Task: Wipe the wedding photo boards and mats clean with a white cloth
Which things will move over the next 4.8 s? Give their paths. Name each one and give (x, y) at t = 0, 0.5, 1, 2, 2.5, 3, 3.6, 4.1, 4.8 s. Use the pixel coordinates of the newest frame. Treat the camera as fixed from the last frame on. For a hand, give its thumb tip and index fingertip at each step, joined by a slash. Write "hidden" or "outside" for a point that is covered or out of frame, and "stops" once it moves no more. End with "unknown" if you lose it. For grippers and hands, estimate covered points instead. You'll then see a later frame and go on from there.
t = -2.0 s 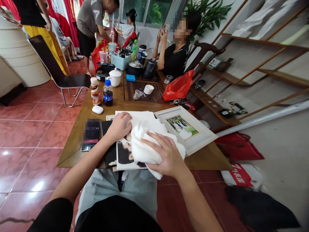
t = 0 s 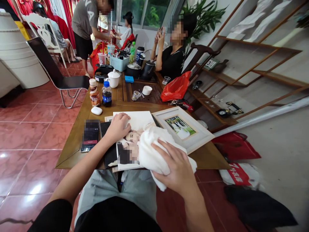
white cloth: (159, 151) (137, 153) (157, 142) (144, 128) (142, 120) (143, 116) (157, 143) (141, 154) (151, 148)
wedding portrait board with yellow back stand: (138, 139) (141, 131) (138, 139) (141, 142) (141, 139) (141, 139) (138, 139) (141, 129) (136, 133)
right hand: (153, 167)/(151, 145) (130, 172)/(126, 145) (150, 152)/(149, 133) (141, 136)/(138, 120) (140, 127)/(139, 113) (139, 122)/(139, 108) (153, 156)/(150, 137) (134, 176)/(129, 148) (142, 162)/(141, 139)

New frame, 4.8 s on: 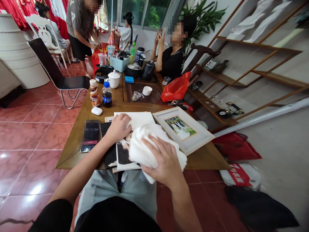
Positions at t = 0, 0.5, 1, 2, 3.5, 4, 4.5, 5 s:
white cloth: (151, 148) (153, 143) (143, 125) (153, 140) (159, 153) (138, 158) (156, 149) (138, 154)
wedding portrait board with yellow back stand: (136, 133) (135, 139) (141, 142) (136, 139) (137, 140) (140, 130) (137, 140) (141, 127)
right hand: (142, 162)/(141, 139) (144, 154)/(143, 134) (140, 133)/(138, 117) (150, 157)/(144, 137) (153, 168)/(150, 147) (133, 177)/(128, 152) (150, 161)/(150, 141) (129, 173)/(124, 150)

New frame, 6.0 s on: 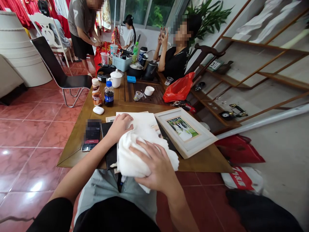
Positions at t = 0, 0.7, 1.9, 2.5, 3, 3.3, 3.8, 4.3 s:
white cloth: (141, 153) (143, 150) (148, 129) (144, 119) (177, 112) (191, 132) (198, 136) (198, 136)
wedding portrait board with yellow back stand: (142, 128) (143, 127) (141, 143) (142, 139) stops
left hand: (132, 125)/(134, 121) (132, 125)/(134, 122) (131, 126)/(133, 122) (131, 126)/(133, 122) (132, 125)/(134, 121) (134, 120)/(134, 117) (138, 113)/(133, 113) (137, 112)/(130, 115)
right hand: (135, 172)/(130, 148) (138, 166)/(132, 143) (143, 138)/(144, 122) (139, 125)/(141, 112) (175, 119)/(178, 108) (181, 129)/(183, 122) (180, 170)/(173, 174) (159, 168)/(152, 178)

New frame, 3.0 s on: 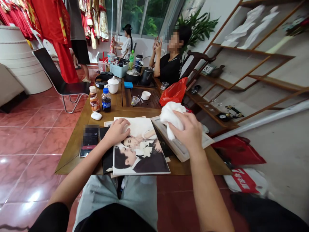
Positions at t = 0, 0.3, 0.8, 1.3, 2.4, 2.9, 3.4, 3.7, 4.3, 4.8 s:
white cloth: (171, 117) (187, 135) (193, 139) (193, 139) (193, 139) (193, 139) (193, 139) (193, 139) (193, 139) (188, 136)
wedding portrait board with yellow back stand: (139, 143) (138, 143) (137, 144) (138, 144) (163, 156) (140, 151) (138, 145) stops
left hand: (129, 129)/(131, 126) (130, 125)/(131, 122) (135, 118)/(130, 118) (134, 117)/(127, 120) (109, 143)/(119, 136) (102, 158)/(115, 152) (106, 155)/(120, 149) (109, 148)/(126, 146) (113, 143)/(130, 138) (130, 132)/(131, 124)
right hand: (169, 123)/(172, 113) (177, 133)/(178, 126) (176, 173)/(170, 178) (155, 173)/(149, 182) (197, 174)/(199, 163) (173, 158)/(166, 149) (175, 150)/(162, 143) (171, 149)/(155, 146) (165, 147)/(148, 144) (177, 136)/(178, 126)

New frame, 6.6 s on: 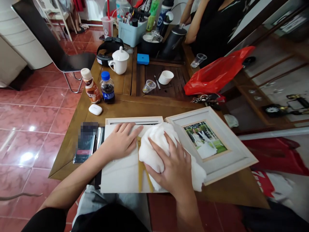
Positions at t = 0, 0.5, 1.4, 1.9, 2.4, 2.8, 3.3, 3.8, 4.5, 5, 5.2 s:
white cloth: (165, 152) (164, 166) (152, 149) (159, 181) (152, 152) (153, 177) (162, 150) (170, 179) (165, 155) (169, 167) (164, 150)
left hand: (136, 139)/(142, 127) (131, 132)/(130, 127) (126, 132)/(126, 129) (127, 130)/(126, 127) (123, 130)/(126, 127) stops
right hand: (145, 160)/(148, 138) (150, 172)/(149, 152) (138, 154)/(135, 136) (145, 198)/(136, 172) (134, 157)/(134, 138) (142, 200)/(130, 175) (143, 151)/(145, 134) (152, 185)/(154, 163) (148, 155)/(152, 138) (152, 165)/(156, 147) (148, 148)/(153, 132)

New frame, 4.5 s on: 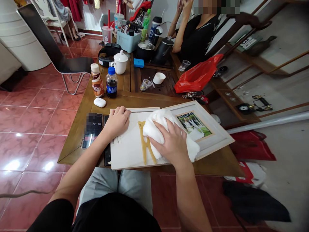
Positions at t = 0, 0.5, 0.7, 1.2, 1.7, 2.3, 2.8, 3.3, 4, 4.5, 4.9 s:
white cloth: (165, 132) (169, 141) (164, 129) (169, 142) (160, 129) (151, 153) (148, 137) (146, 146) (151, 151) (158, 151) (129, 155)
wedding portrait board with yellow back stand: (142, 139) (142, 139) (142, 139) (142, 139) (141, 138) (140, 134) (141, 138) (141, 134) (141, 133) (140, 135) (149, 132)
right hand: (150, 135)/(153, 122) (154, 144)/(157, 130) (150, 130)/(153, 118) (157, 148)/(157, 133) (144, 134)/(144, 121) (137, 180)/(128, 155) (131, 149)/(128, 132) (128, 170)/(123, 146) (135, 169)/(132, 147) (139, 167)/(137, 145) (109, 186)/(106, 156)

